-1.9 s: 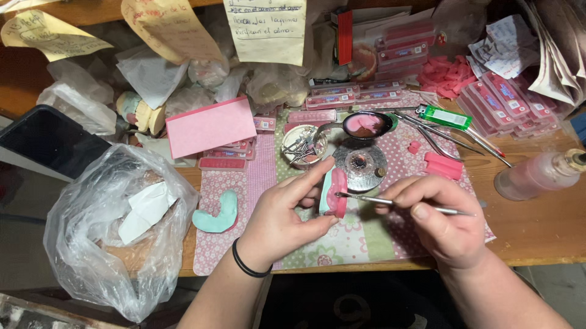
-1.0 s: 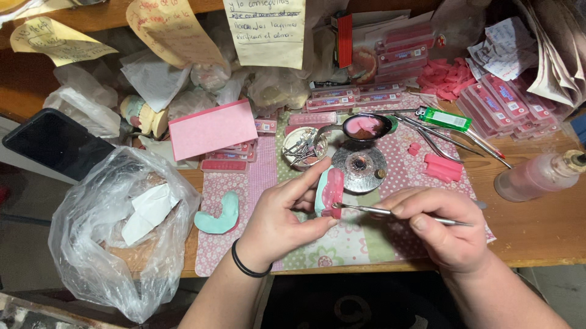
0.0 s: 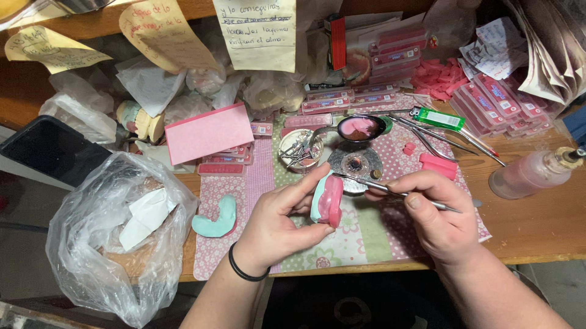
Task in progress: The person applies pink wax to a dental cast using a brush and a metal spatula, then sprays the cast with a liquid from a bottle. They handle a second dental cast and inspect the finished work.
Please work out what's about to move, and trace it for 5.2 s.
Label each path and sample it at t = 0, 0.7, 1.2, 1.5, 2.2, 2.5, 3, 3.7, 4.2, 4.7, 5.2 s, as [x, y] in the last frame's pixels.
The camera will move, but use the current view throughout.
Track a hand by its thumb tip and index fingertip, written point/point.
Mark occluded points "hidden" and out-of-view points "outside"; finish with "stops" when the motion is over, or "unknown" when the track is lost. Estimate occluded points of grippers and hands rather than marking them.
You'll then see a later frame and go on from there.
teal dental cast with pink wax rim: [327, 199] [324, 193] [326, 193] [325, 193] [322, 193] [322, 193] [325, 196] [320, 189] [323, 190] stops
metal wax spatula: [396, 192] [416, 153] [404, 187] [395, 207] [397, 210] [400, 203] [392, 200] [411, 172] [412, 173] [413, 173] [417, 155]
left hand: [329, 224]/[328, 168] [331, 219]/[324, 163] [326, 219]/[324, 164] [325, 219]/[323, 163] [327, 220]/[323, 162] [326, 219]/[321, 163] [329, 221]/[325, 168] [327, 216]/[319, 158] [326, 216]/[324, 161] stops
right hand: [409, 199]/[394, 189] [421, 149]/[411, 146] [413, 193]/[399, 181] [402, 214]/[388, 205] [407, 220]/[391, 209] [410, 214]/[398, 201] [406, 212]/[390, 198] [409, 167]/[403, 165] [411, 166]/[403, 166] [411, 167]/[403, 166] [420, 150]/[412, 149]

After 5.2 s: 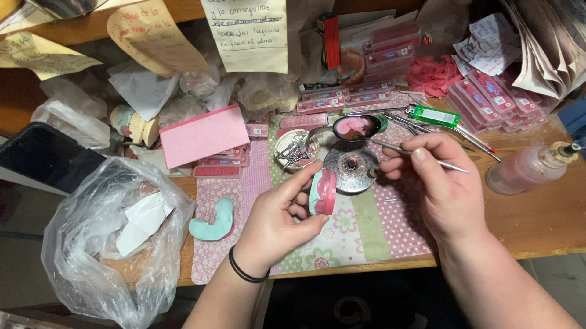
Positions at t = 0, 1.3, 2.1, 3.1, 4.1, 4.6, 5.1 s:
metal wax spatula: [412, 154] [388, 213] [388, 200] [402, 178] [389, 216] [387, 219] [393, 199]
right hand: [415, 149]/[407, 148] [398, 224]/[384, 214] [401, 213]/[387, 200] [414, 182]/[403, 175] [396, 226]/[380, 217] [400, 234]/[384, 222] [404, 208]/[390, 194]

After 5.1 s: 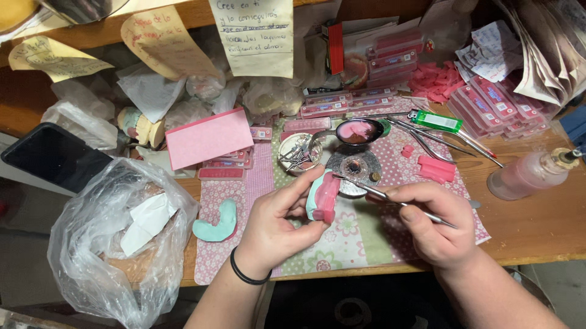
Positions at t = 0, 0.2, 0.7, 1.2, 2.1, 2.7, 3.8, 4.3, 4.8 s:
metal wax spatula: [395, 201] [394, 211] [412, 157] [395, 192] [392, 196] [387, 210] [402, 183] [390, 209] [389, 193]
right hand: [406, 210]/[392, 196] [402, 224]/[388, 209] [416, 154]/[407, 152] [404, 199]/[392, 190] [400, 204]/[387, 193] [399, 223]/[385, 210] [414, 191]/[400, 181] [399, 220]/[386, 209] [399, 205]/[388, 192]

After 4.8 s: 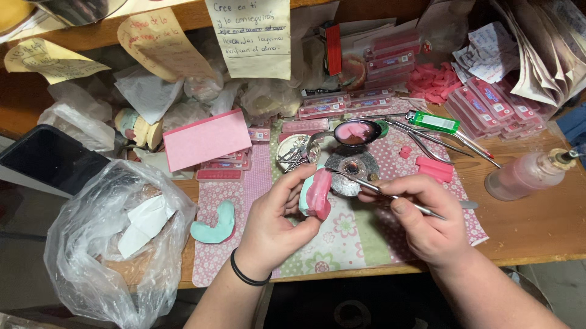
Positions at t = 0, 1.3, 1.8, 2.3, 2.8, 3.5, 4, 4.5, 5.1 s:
teal dental cast with pink wax rim: [316, 194] [315, 193] [317, 194] [314, 194] [302, 190] [315, 195] [322, 197] stops
metal wax spatula: [385, 193] [383, 212] [381, 215] [386, 192] [406, 175] [408, 175] [414, 156] [409, 182] [390, 207]
left hand: [315, 218]/[314, 170] [316, 217]/[316, 167] [316, 217]/[317, 168] [317, 221]/[311, 169] [322, 218]/[306, 160] [322, 221]/[316, 166] [325, 223]/[321, 166] stops
right hand: [395, 205]/[385, 192] [392, 227]/[379, 214] [389, 230]/[376, 216] [397, 200]/[386, 188] [407, 168]/[400, 170] [409, 169]/[403, 172] [419, 150]/[411, 150] [418, 181]/[408, 177] [401, 216]/[389, 208]

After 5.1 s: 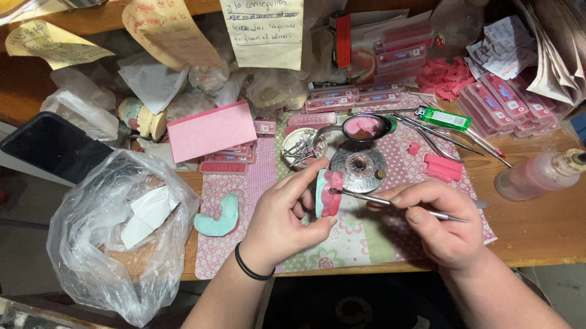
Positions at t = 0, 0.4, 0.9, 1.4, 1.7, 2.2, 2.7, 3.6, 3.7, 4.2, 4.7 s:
metal wax spatula: [398, 205] [404, 204] [416, 182] [414, 176] [415, 176] [415, 177] [415, 177] [417, 181] [413, 197] [400, 210] [399, 207]
right hand: [410, 214]/[397, 205] [415, 215]/[402, 205] [430, 182]/[408, 174] [410, 172]/[402, 168] [410, 171]/[403, 168] [411, 171]/[403, 168] [412, 171]/[403, 168] [419, 177]/[408, 174] [422, 203]/[400, 191] [409, 220]/[387, 209] [407, 217]/[388, 203]

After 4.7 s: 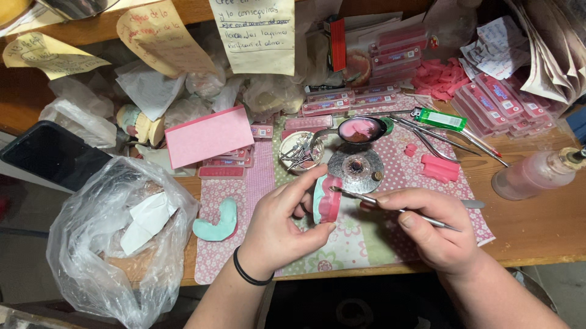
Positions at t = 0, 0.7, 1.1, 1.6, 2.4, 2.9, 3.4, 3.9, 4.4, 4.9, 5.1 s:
teal dental cast with pink wax rim: [327, 199] [329, 201] [331, 202] [328, 206] [315, 199] [308, 200] [313, 203] [321, 205] [320, 206] [310, 196] [310, 197]
metal wax spatula: [396, 208] [395, 214] [395, 208] [397, 212] [417, 160] [419, 157] [417, 166] [385, 218] [387, 222] [410, 178] [409, 178]
left hand: [328, 226]/[326, 168] [328, 226]/[327, 172] [328, 226]/[329, 173] [325, 230]/[328, 181] [322, 229]/[319, 164] [325, 227]/[319, 163] [315, 223]/[318, 171] [319, 229]/[322, 174] [318, 229]/[321, 176] [323, 217]/[319, 166] [320, 213]/[320, 173]
right hand: [403, 219]/[385, 204] [401, 226]/[380, 210] [403, 220]/[384, 203] [408, 226]/[387, 205] [419, 157]/[408, 150] [419, 154]/[407, 149] [423, 166]/[411, 158] [394, 228]/[376, 218] [393, 232]/[375, 222] [405, 172]/[394, 169] [406, 172]/[394, 169]

